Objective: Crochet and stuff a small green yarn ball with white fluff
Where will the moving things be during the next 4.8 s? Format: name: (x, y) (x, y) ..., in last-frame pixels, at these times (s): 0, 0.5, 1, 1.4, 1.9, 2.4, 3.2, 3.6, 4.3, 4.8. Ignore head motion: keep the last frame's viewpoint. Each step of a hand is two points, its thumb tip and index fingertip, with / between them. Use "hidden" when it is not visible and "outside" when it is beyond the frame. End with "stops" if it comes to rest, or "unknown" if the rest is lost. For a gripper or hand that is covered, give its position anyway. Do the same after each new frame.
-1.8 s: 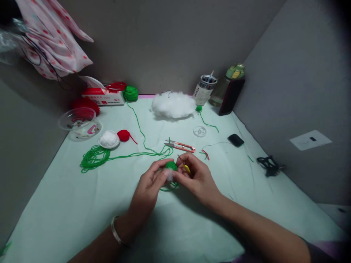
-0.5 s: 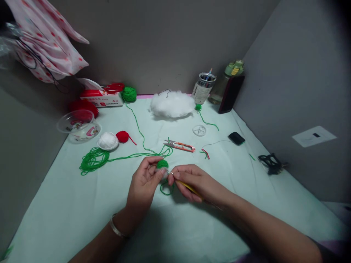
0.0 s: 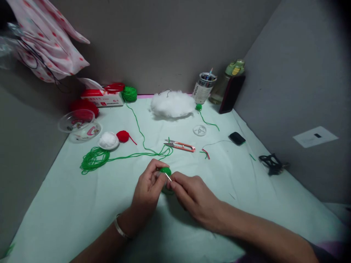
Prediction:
small green crocheted ball: (166, 173) (161, 166) (168, 174) (170, 169) (170, 170) (165, 169) (163, 170) (165, 172) (162, 163) (160, 163)
yellow crochet hook: (178, 187) (204, 213) (182, 176) (184, 175) (183, 174) (188, 173) (193, 189) (184, 195) (189, 160) (193, 161)
left hand: (167, 172)/(167, 169) (161, 170)/(161, 163) (171, 170)/(161, 174) (166, 162)/(169, 167) (174, 169)/(176, 161) (168, 169)/(171, 161) (166, 171)/(169, 166) (164, 175)/(172, 170) (163, 165)/(166, 156) (164, 165)/(160, 156)
right hand: (170, 183)/(176, 195) (173, 212)/(175, 225) (167, 184)/(161, 169) (169, 175)/(169, 166) (169, 173)/(169, 166) (179, 164)/(178, 178) (171, 172)/(173, 184) (167, 183)/(171, 196) (175, 169)/(170, 158) (183, 162)/(186, 175)

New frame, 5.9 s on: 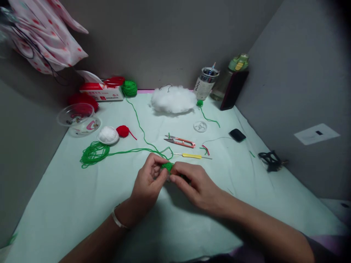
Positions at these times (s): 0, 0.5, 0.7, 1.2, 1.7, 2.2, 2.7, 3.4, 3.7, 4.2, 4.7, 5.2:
small green crocheted ball: (168, 167) (171, 165) (167, 166) (171, 165) (165, 166) (171, 164) (168, 164) (167, 167) (170, 165) (166, 166) (164, 160) (155, 156)
left hand: (171, 169)/(165, 164) (175, 168)/(167, 163) (172, 166)/(163, 164) (170, 163)/(166, 164) (171, 167)/(162, 164) (174, 167)/(167, 165) (174, 167)/(165, 163) (171, 167)/(164, 167) (174, 166)/(166, 165) (173, 167)/(164, 165) (167, 161)/(162, 155) (160, 156)/(153, 151)
right hand: (172, 174)/(176, 185) (174, 166)/(184, 175) (174, 172)/(174, 183) (173, 172)/(184, 179) (171, 176)/(176, 183) (173, 166)/(184, 176) (171, 169)/(179, 178) (169, 178)/(170, 184) (172, 168)/(182, 178) (171, 177)/(170, 182) (169, 171)/(176, 181) (169, 171)/(168, 176)

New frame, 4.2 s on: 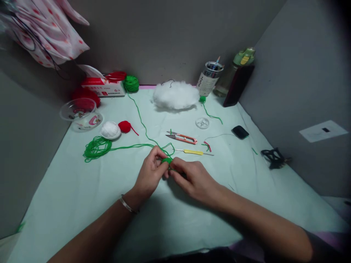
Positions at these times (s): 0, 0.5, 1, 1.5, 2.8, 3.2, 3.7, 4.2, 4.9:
small green crocheted ball: (167, 161) (166, 155) (157, 151) (156, 150) (163, 155) (165, 160) (162, 153) (165, 156) (165, 157)
yellow crochet hook: (194, 152) (194, 152) (194, 152) (190, 153) (189, 172) (183, 172) (191, 181) (192, 173) (190, 177)
left hand: (174, 162)/(165, 160) (168, 156)/(164, 150) (161, 151)/(154, 146) (162, 150)/(160, 143) (166, 158)/(162, 152) (170, 162)/(166, 160) (165, 154)/(163, 149) (168, 159)/(165, 152) (165, 159)/(169, 152)
right hand: (172, 172)/(171, 177) (170, 166)/(177, 175) (170, 166)/(169, 171) (186, 155)/(182, 155) (171, 159)/(169, 167) (172, 163)/(174, 173) (171, 169)/(170, 179) (173, 159)/(173, 168) (170, 166)/(170, 176)

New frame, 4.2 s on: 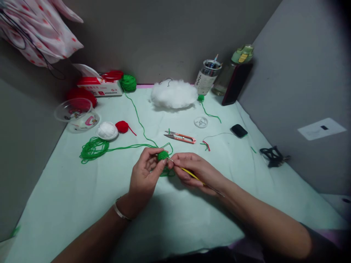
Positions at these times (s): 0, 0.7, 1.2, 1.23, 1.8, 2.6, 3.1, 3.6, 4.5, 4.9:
small green crocheted ball: (163, 156) (163, 157) (160, 154) (160, 154) (165, 161) (161, 155) (163, 158) (161, 161) (163, 164) (161, 166)
yellow crochet hook: (190, 174) (189, 177) (189, 176) (189, 176) (177, 175) hidden hidden (199, 168) stops
left hand: (167, 159)/(163, 152) (163, 160)/(167, 152) (164, 155)/(162, 150) (165, 156)/(162, 150) (166, 162)/(166, 158) (165, 154)/(162, 149) (167, 159)/(167, 153) (162, 162)/(166, 157) (167, 163)/(168, 160) (166, 165)/(167, 161)
right hand: (172, 160)/(171, 168) (169, 166)/(168, 176) (170, 162)/(168, 170) (170, 161)/(168, 169) (171, 173)/(167, 179) (173, 166)/(170, 151) (179, 155)/(183, 157) (168, 171)/(170, 178) (179, 159)/(175, 160) (189, 92)/(192, 87)

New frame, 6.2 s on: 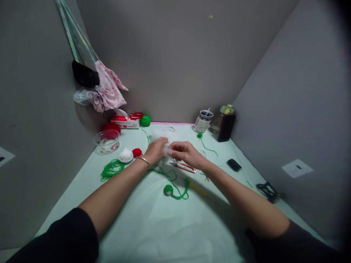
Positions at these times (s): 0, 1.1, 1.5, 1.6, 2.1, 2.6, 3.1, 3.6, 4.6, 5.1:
small green crocheted ball: (168, 191) (168, 191) (168, 191) (168, 191) (168, 191) (169, 189) (170, 187) (171, 185) (170, 185) (175, 181)
large pile of white fluff: (157, 142) (169, 127) stops
small tuft of white fluff: (167, 151) (164, 182) (170, 184) (170, 185) (183, 182) (180, 188) (157, 174) (163, 185) (161, 185) (160, 174)
left hand: (170, 139)/(169, 134) (163, 173)/(167, 167) (170, 180)/(167, 179) (170, 182)/(167, 182) (167, 176)/(161, 179) (180, 188)/(189, 182) (163, 175)/(160, 174) (172, 186)/(169, 184) (172, 185)/(171, 180) (165, 175)/(165, 172)
right hand: (167, 153)/(170, 155) (167, 190)/(166, 177) (172, 182)/(171, 178) (170, 184)/(169, 180) (183, 171)/(186, 174) (176, 186)/(173, 169) (171, 191)/(166, 181) (170, 190)/(169, 183) (171, 188)/(175, 196) (176, 176)/(184, 187)

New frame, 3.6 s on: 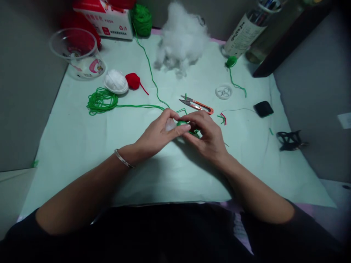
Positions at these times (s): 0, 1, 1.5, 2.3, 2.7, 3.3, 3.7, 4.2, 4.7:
small green crocheted ball: (182, 126) (184, 122) (196, 115) (194, 154) (197, 124) (193, 119) (190, 121) (188, 121) (184, 116)
small tuft of white fluff: (171, 126) (168, 125) (168, 111) (174, 105) (176, 66) stops
left hand: (185, 126)/(180, 124) (184, 125)/(183, 121) (176, 111)/(176, 109) (175, 115)/(174, 98) (190, 135)/(197, 122) (192, 132)/(188, 123) (189, 124)/(183, 123) (188, 124)/(186, 121) (186, 121)/(181, 115)
right hand: (181, 131)/(180, 123) (182, 129)/(186, 137) (194, 114)/(201, 129) (188, 146)/(200, 153) (192, 122)/(202, 135) (195, 117)/(200, 128) (189, 124)/(191, 136) (185, 132)/(185, 141) (182, 130)/(187, 141)

